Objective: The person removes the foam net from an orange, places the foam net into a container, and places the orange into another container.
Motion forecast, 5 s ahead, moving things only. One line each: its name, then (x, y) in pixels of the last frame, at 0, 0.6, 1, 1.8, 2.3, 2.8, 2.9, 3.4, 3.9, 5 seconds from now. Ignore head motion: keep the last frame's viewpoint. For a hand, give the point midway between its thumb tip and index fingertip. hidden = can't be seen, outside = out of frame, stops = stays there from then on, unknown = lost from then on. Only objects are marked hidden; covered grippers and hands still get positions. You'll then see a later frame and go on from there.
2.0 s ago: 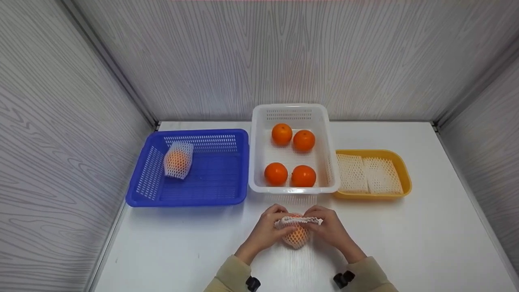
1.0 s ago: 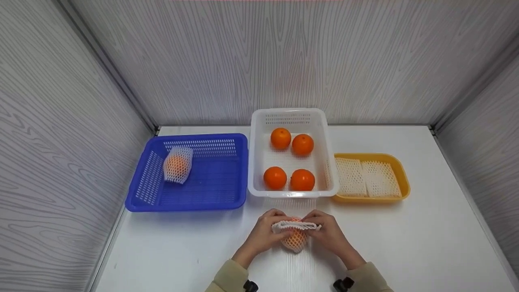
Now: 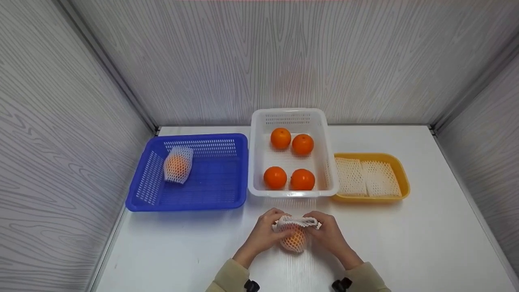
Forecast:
white foam net: (295, 232) (295, 230) (296, 226) (310, 209) (347, 183) (357, 168) (355, 169) (347, 173) stops
left hand: (290, 222) (288, 222) (288, 221) (293, 228) (295, 232) stops
right hand: (297, 219) (296, 221) (297, 216) (310, 204) (345, 180) (358, 161) (356, 161) (349, 168) (339, 171) (345, 171)

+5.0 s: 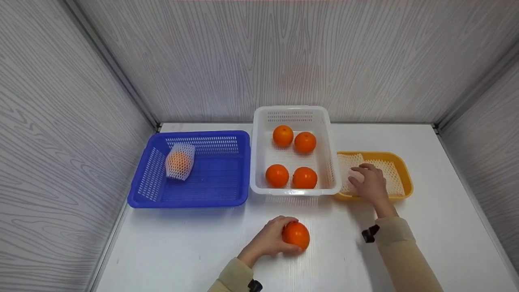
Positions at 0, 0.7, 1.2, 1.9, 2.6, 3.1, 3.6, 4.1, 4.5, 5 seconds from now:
orange: (296, 236) (294, 222) (290, 192) (281, 160) (281, 149) (277, 149) (279, 151) (279, 154) (278, 159) (282, 154)
left hand: (297, 230) (296, 216) (291, 187) (281, 154) (280, 140) (276, 140) (276, 142) (277, 144) (280, 150) (281, 150)
right hand: (347, 170) (351, 164) (337, 170) (335, 175) stops

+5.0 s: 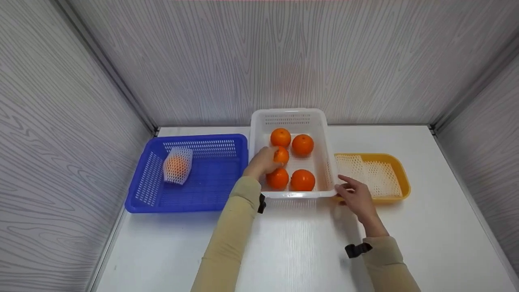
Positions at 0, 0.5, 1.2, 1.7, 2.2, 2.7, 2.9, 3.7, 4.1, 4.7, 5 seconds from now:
orange: (177, 166) (177, 166) (177, 166) (177, 166) (178, 165) (178, 165) (182, 168) (190, 173) (191, 164) (210, 155) (227, 155)
white foam net: (178, 165) (178, 165) (178, 165) (178, 165) (183, 163) (182, 164) (185, 167) (192, 172) (193, 165) (213, 156) (230, 157)
left hand: (278, 153) (276, 150) (235, 148) (201, 147) (179, 150) (174, 156) (178, 159) (185, 167) (186, 155) (207, 145) (224, 148)
right hand: (332, 177) (323, 179) (274, 200) (250, 203) (241, 199) (240, 197) (240, 197) (240, 197) (240, 197) (254, 189) (261, 182)

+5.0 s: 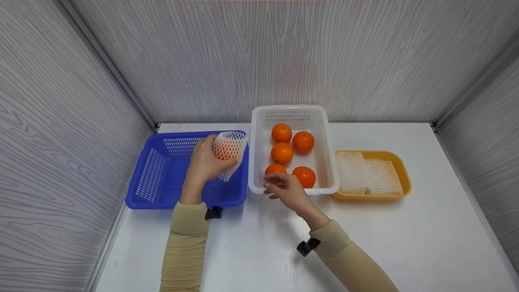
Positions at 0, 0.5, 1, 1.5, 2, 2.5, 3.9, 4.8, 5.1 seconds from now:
orange: (227, 152) (253, 161) (274, 177) (295, 209) (298, 222) (298, 228) stops
white foam net: (230, 153) (255, 161) (274, 178) (295, 211) (299, 225) (298, 230) (298, 228) stops
left hand: (224, 145) (251, 156) (272, 173) (293, 204) (296, 216) (294, 221) (291, 218) stops
right hand: (261, 179) (270, 166) (286, 177) (301, 203) (304, 215) stops

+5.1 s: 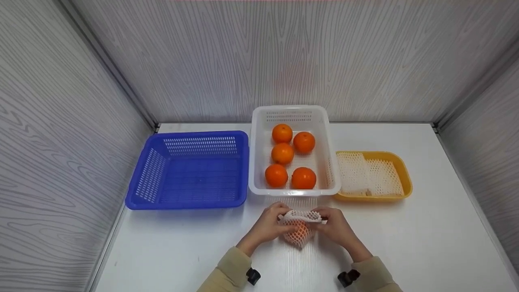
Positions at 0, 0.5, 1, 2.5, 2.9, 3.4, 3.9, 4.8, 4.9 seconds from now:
white foam net: (299, 227) (300, 226) (300, 220) (354, 180) (378, 170) (383, 172) (389, 171) (381, 173) (381, 174)
right hand: (302, 216) (299, 217) (301, 212) (351, 178) (378, 164) (387, 165) (393, 161) (383, 169) (385, 165)

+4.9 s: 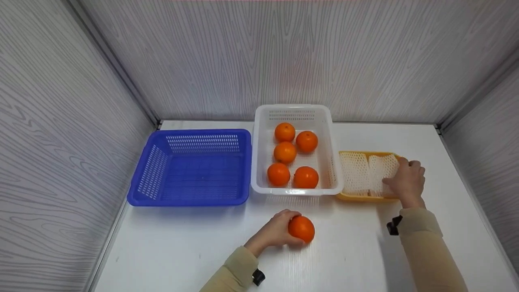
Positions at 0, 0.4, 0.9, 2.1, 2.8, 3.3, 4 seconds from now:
orange: (302, 230) (302, 229) (302, 230) (302, 188) (295, 152) (295, 151) (299, 158)
left hand: (300, 225) (300, 225) (300, 225) (300, 182) (293, 146) (293, 143) (300, 149)
right hand: (388, 166) (373, 172) (382, 161) (338, 172) stops

